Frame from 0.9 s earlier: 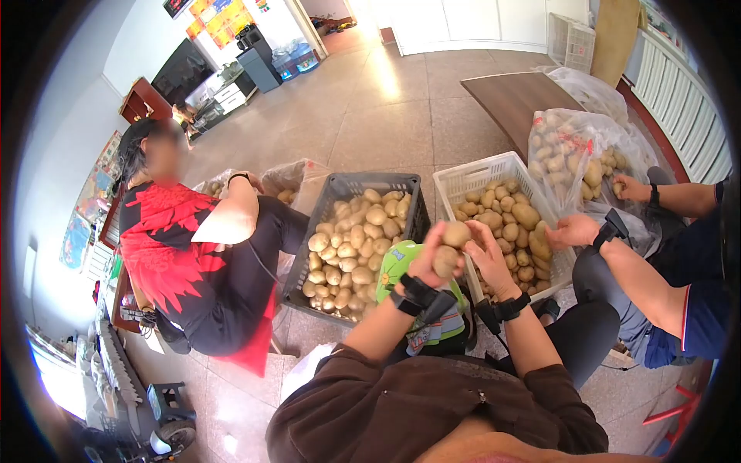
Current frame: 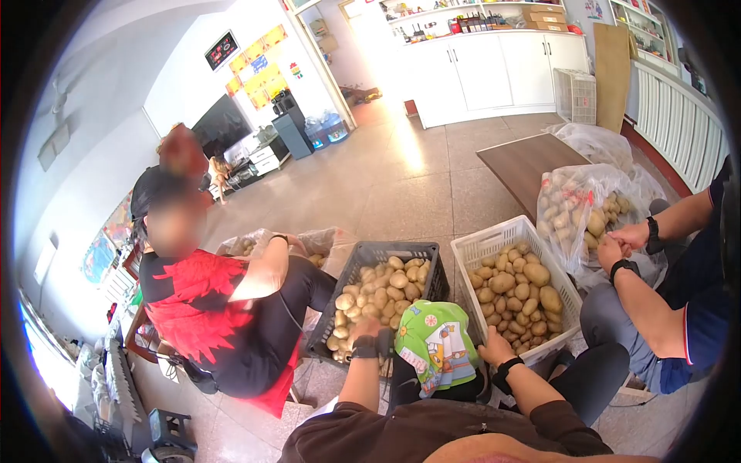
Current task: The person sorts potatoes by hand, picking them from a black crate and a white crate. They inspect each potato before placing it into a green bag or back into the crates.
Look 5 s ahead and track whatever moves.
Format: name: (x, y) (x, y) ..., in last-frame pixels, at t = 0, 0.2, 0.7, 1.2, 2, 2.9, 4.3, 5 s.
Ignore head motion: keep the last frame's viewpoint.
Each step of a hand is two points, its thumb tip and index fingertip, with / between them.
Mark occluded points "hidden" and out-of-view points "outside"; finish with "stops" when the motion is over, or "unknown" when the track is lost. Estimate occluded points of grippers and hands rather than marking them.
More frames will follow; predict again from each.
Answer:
left hand: (365, 313)/(367, 313) (370, 289)/(369, 292) (467, 259)/(470, 263) (476, 261)/(481, 268) (477, 260)/(483, 266) (468, 258)/(478, 264) (450, 253)/(455, 257) (461, 254)/(470, 257)
right hand: (481, 347)/(491, 336) (482, 348)/(492, 337) (485, 330)/(493, 332) (518, 311)/(534, 305) (520, 306)/(534, 299) (478, 334)/(487, 322) (507, 301)/(520, 291) (488, 309)/(495, 312)

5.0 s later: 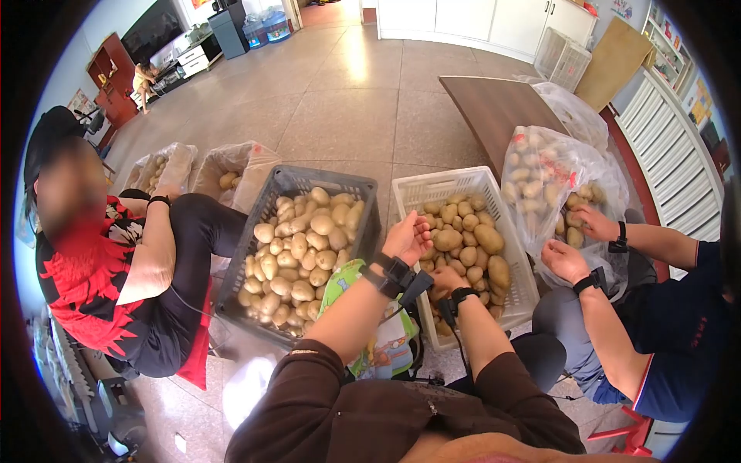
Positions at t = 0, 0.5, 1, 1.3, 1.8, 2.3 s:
large oblong potato: hidden hidden hidden hidden (446, 260) (413, 225)
right hand: (430, 273)/(437, 275) (436, 294)/(445, 281) (434, 292)/(444, 285) (423, 287)/(436, 285) (455, 252)/(443, 251) (424, 270)/(432, 263)

